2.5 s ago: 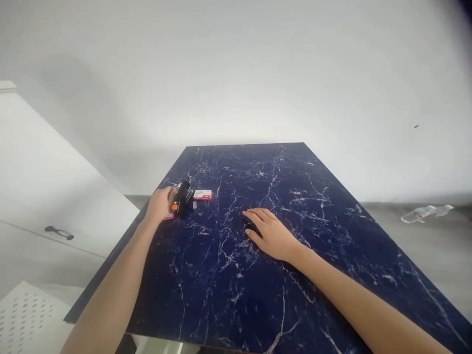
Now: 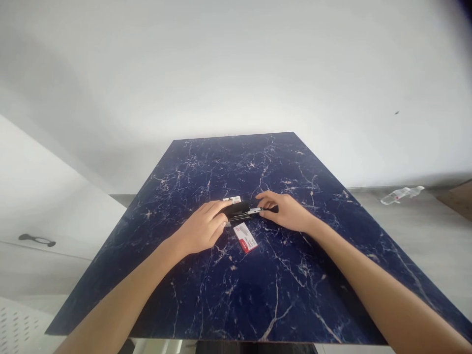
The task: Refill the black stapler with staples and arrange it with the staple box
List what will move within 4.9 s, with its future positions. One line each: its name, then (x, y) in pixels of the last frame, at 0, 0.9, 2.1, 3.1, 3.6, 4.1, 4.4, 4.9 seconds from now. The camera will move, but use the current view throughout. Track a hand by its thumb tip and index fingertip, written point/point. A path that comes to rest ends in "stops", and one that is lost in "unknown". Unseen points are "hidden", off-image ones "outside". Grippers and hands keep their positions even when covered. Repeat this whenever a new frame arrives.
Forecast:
left hand: (223, 223)/(225, 226) (236, 235)/(230, 244) (211, 206)/(212, 218) (216, 209)/(214, 221) (217, 209)/(215, 222) (218, 210)/(215, 222) (218, 210)/(215, 222) (218, 210)/(216, 216)
right hand: (264, 212)/(257, 201) (245, 242)/(238, 245) (262, 211)/(265, 212) (262, 214)/(256, 212) (261, 211)/(259, 209) (261, 213)/(258, 211) (260, 212)/(258, 211) (263, 211)/(263, 211)

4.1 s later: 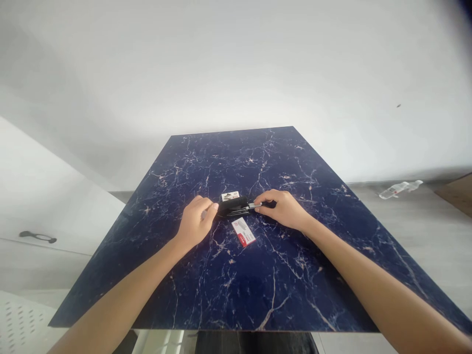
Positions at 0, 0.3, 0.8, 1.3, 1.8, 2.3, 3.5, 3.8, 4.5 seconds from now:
black stapler with orange button: (233, 208) (233, 208) (233, 207) (227, 209) (230, 208) (229, 206) (242, 201) (241, 204) (243, 207)
red and white staple box: (243, 232) (243, 232) (243, 232) (239, 238) (239, 238) (239, 238) (220, 227) (225, 230) (233, 222)
left hand: (215, 205)/(213, 217) (215, 205)/(213, 217) (216, 205)/(213, 212) (220, 216)/(219, 207) (222, 216)/(220, 207) (225, 216)/(222, 206) (223, 224)/(219, 223) (229, 244)/(234, 221) (235, 233)/(237, 214)
right hand: (259, 207)/(255, 206) (258, 207)/(256, 206) (260, 206)/(260, 206) (244, 237)/(246, 229) (260, 215)/(263, 218) (240, 241)/(245, 240) (252, 226)/(243, 222) (250, 229)/(238, 224) (248, 229)/(236, 212)

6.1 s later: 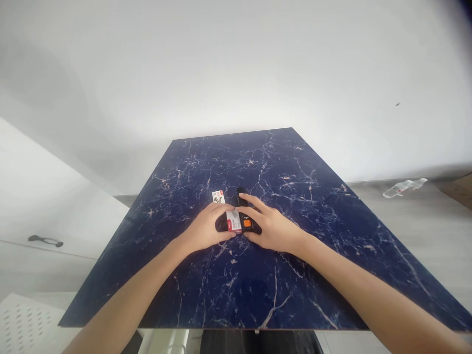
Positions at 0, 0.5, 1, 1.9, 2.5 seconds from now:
black stapler with orange button: (244, 209) (243, 210) (243, 208) (244, 209) (283, 179)
red and white staple box: (234, 220) (234, 221) (233, 220) (234, 221) (275, 188)
small white box with picture: (218, 198) (218, 198) (218, 199) (232, 201) (270, 175)
left hand: (235, 232)/(236, 208) (234, 233)/(237, 208) (214, 203)/(220, 196) (231, 236)/(232, 200) (275, 202)/(273, 175)
right hand: (250, 231)/(236, 209) (247, 230)/(236, 210) (246, 231)/(234, 211) (246, 231)/(236, 210) (280, 195)/(275, 172)

